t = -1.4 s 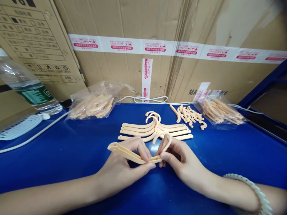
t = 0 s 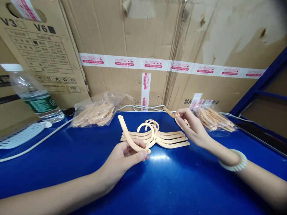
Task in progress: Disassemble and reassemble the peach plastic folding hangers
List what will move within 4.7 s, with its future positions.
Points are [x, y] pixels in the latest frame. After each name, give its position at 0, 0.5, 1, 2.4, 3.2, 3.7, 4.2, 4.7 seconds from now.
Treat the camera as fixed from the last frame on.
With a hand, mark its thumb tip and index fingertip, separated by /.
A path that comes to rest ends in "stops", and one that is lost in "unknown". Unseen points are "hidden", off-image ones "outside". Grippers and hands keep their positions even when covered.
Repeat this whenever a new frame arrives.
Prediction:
peach folding hanger: [143, 149] [143, 151] [147, 158] [147, 164] [146, 160] [142, 147] [155, 140] [156, 147]
peach hanger arm: [171, 113] [157, 128] [163, 136] [169, 145] [171, 150] [167, 144] [173, 145] [174, 154]
left hand: [149, 153]/[145, 147] [151, 157]/[146, 153] [152, 163]/[149, 161] [151, 168]/[147, 161] [151, 165]/[146, 158] [145, 149]/[143, 147] [131, 138]/[127, 140] [146, 178]/[154, 153]
right hand: [177, 118]/[175, 117] [165, 144]/[164, 142] [159, 155]/[158, 154] [155, 163]/[153, 157] [154, 168]/[152, 163] [168, 146]/[167, 143] [182, 146]/[183, 144] [173, 159]/[166, 132]

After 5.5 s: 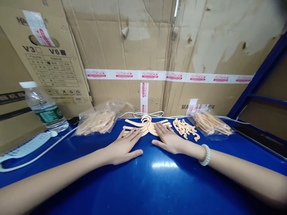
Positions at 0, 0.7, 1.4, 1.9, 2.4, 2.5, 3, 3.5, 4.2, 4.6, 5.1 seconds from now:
small peach hanger clip: hidden hidden hidden hidden hidden hidden hidden [183, 126] [175, 123] [177, 118] [179, 122]
left hand: [143, 151]/[144, 132] [136, 149]/[142, 142] [160, 194]/[160, 204] [157, 199]/[157, 210] [134, 148]/[132, 159] [134, 141]/[128, 151] [133, 141]/[136, 135] [133, 139]/[137, 142] [128, 135]/[135, 133] stops
right hand: [151, 142]/[154, 125] [157, 159]/[160, 162] [159, 186]/[161, 199] [155, 195]/[159, 206] [168, 144]/[176, 158] [169, 140]/[177, 151] [182, 130]/[179, 129] [181, 127]/[181, 131] [177, 128]/[178, 119] [174, 131]/[177, 127] [174, 131]/[174, 130]

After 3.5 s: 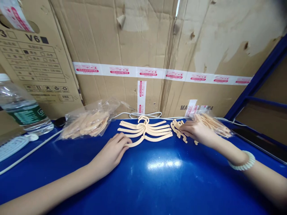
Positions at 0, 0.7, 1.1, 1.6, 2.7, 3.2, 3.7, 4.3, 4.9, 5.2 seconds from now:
peach folding hanger: [144, 136] [142, 130] [142, 131] [140, 132] [142, 129] [140, 127] [143, 153] [143, 148] stops
peach hanger arm: [159, 139] [157, 139] [157, 140] [156, 139] [158, 136] [158, 132] [163, 159] [162, 154] stops
small peach hanger clip: [183, 130] [174, 126] [176, 121] [179, 125] [186, 125] [193, 131] [193, 162] [191, 157] [190, 153] [190, 153]
left hand: [128, 144]/[132, 147] [123, 140]/[130, 138] [123, 139]/[129, 139] [123, 139]/[128, 139] [124, 141]/[132, 138] [122, 141]/[128, 140] [119, 160]/[123, 162] [116, 157]/[124, 156] stops
right hand: [181, 131]/[180, 134] [178, 132]/[178, 122] [175, 136]/[177, 131] [174, 136]/[174, 134] [173, 135]/[178, 135] [194, 124]/[191, 123] [191, 156]/[192, 158] [190, 151]/[192, 152] [185, 139]/[188, 141] [191, 121]/[192, 126]

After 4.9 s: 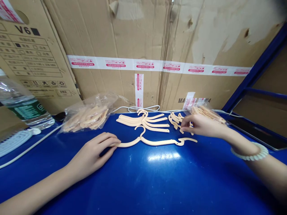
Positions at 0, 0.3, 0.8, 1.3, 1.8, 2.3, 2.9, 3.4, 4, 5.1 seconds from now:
peach folding hanger: [143, 124] [143, 124] [143, 124] [143, 124] [143, 124] [142, 123] [143, 122] [141, 118] [134, 123] [134, 125]
left hand: [115, 146]/[122, 145] [115, 146]/[121, 145] [114, 146]/[121, 146] [114, 146]/[122, 146] [114, 147]/[122, 146] [115, 147]/[122, 146] [114, 148]/[124, 146] [111, 141]/[115, 128] [114, 145]/[117, 141] [114, 143]/[116, 141]
right hand: [181, 129]/[184, 131] [187, 113]/[188, 117] [182, 117]/[182, 120] [176, 122]/[175, 124] [175, 123]/[174, 125] [167, 131]/[165, 130] [167, 131]/[167, 132] [171, 127]/[176, 128] [170, 133]/[172, 132] [182, 109]/[182, 112]

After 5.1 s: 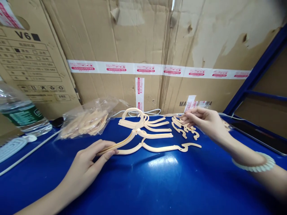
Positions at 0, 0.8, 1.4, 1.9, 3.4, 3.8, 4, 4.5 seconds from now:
peach folding hanger: [135, 131] [137, 133] [139, 140] [138, 129] [144, 145] [146, 144] stops
small peach hanger clip: [185, 118] [185, 124] [180, 128] [185, 125] [187, 146] [187, 145] stops
left hand: [116, 151]/[117, 149] [115, 151]/[118, 148] [114, 153]/[118, 149] [114, 153]/[119, 151] [115, 158]/[121, 153] [117, 156]/[121, 150] stops
right hand: [186, 114]/[185, 116] [174, 129]/[177, 132] [175, 143]/[179, 140] [174, 138]/[178, 137] [183, 146]/[180, 144] [177, 152]/[177, 150] [179, 152]/[180, 150] [179, 152]/[181, 150]

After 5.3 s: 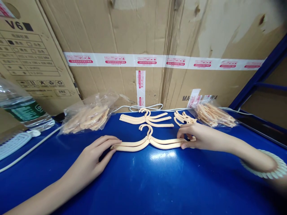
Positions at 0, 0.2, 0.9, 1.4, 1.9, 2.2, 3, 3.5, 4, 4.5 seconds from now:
peach folding hanger: [147, 121] [147, 121] [147, 121] [147, 121] [147, 121] [147, 121] [147, 121] [142, 121] [139, 125] [140, 126]
small peach hanger clip: hidden hidden hidden [186, 127] [184, 126] [184, 126] [181, 113] [194, 110] [186, 120] [183, 120]
left hand: [117, 149]/[122, 144] [117, 149]/[122, 144] [117, 152]/[122, 144] [117, 151]/[121, 143] [114, 147]/[119, 138] [119, 142]/[123, 135] [132, 123]/[132, 124] [124, 129]/[126, 130] [123, 135]/[126, 134] [123, 135]/[126, 135]
right hand: [180, 147]/[182, 144] [178, 131]/[179, 134] [185, 123]/[186, 125] [183, 130]/[188, 129] [183, 128]/[189, 131] [183, 127]/[189, 131] [185, 118]/[191, 119] [181, 122]/[183, 122] [177, 129]/[180, 131] [176, 130]/[181, 133]

